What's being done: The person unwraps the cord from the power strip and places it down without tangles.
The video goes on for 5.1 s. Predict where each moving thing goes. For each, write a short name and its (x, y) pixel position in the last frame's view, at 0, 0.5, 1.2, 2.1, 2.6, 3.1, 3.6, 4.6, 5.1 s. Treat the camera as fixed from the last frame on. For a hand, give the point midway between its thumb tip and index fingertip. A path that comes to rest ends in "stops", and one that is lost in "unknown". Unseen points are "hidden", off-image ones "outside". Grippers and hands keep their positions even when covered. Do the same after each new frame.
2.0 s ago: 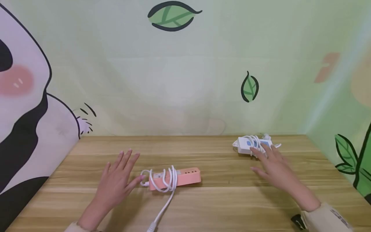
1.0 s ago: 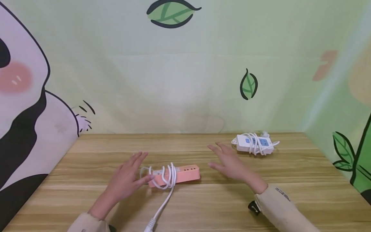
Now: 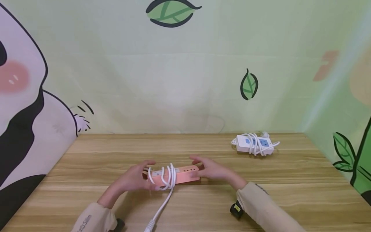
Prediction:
pink power strip with white cord: (174, 176) (175, 177) (175, 170) (177, 169) (179, 167) (181, 168) (185, 169) (193, 165) (196, 164)
left hand: (157, 170) (157, 171) (156, 167) (158, 166) (160, 176) (159, 169) (149, 161) (133, 177) (134, 184)
right hand: (187, 161) (188, 167) (189, 162) (192, 159) (195, 158) (196, 159) (199, 160) (206, 158) (208, 158)

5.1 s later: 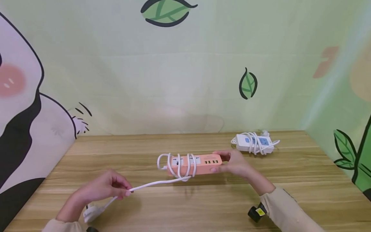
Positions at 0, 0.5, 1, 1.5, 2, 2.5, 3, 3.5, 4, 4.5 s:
pink power strip with white cord: (195, 165) (197, 163) (200, 165) (202, 166) (200, 167) (199, 168) (197, 168) stops
left hand: (133, 187) (131, 187) (121, 178) (106, 172) (111, 167) (132, 161) (151, 156) (162, 151) (169, 152) (164, 152)

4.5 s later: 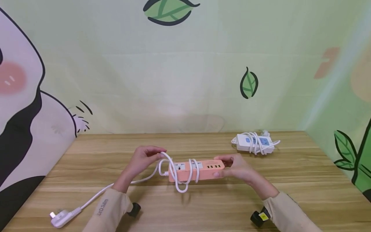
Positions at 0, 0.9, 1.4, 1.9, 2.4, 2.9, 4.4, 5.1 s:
left hand: (165, 151) (155, 162) (153, 165) (147, 164) (139, 157) (133, 154) (165, 173) (166, 173)

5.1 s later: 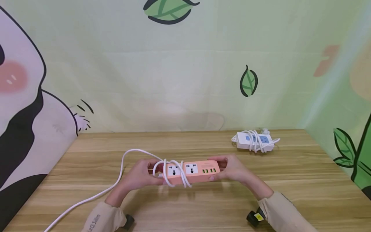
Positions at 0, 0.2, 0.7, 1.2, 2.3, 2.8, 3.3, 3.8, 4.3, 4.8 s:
pink power strip with white cord: (191, 172) (191, 171) (193, 171) (193, 172) (193, 174) (194, 174) (196, 171) (197, 172) (200, 172) (203, 171)
left hand: (166, 171) (165, 170) (158, 163) (155, 150) (155, 160) (148, 151) (140, 152) (129, 146) (117, 143) (98, 141)
right hand: (205, 165) (205, 164) (207, 163) (208, 163) (207, 164) (208, 165) (210, 162) (211, 163) (213, 163) (216, 162)

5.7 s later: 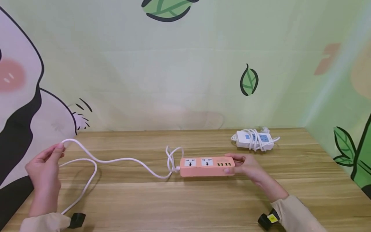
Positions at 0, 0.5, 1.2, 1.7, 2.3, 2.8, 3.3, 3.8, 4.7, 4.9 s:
pink power strip with white cord: (207, 166) (205, 168) (203, 168) (203, 168) (202, 168) (199, 167) (198, 169) (197, 165) (190, 168) (190, 170)
left hand: (70, 141) (75, 140) (119, 140) (141, 145) (156, 149) (156, 147) (147, 146) (133, 153) (127, 156) (126, 156)
right hand: (220, 158) (219, 159) (217, 160) (216, 159) (215, 159) (213, 159) (211, 165) (210, 162) (204, 163) (203, 164)

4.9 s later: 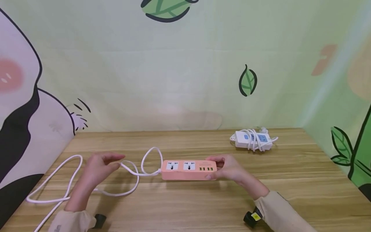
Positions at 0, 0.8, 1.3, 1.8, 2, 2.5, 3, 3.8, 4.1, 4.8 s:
pink power strip with white cord: (189, 170) (184, 181) (180, 184) (180, 187) (180, 188) (183, 188) stops
left hand: (125, 156) (126, 149) (132, 148) (149, 150) (157, 150) (174, 148) (193, 145) (218, 139) (226, 133) (234, 132)
right hand: (202, 165) (197, 172) (194, 175) (194, 179) (194, 180) (203, 169) (220, 150) (254, 132) (264, 126) (260, 135)

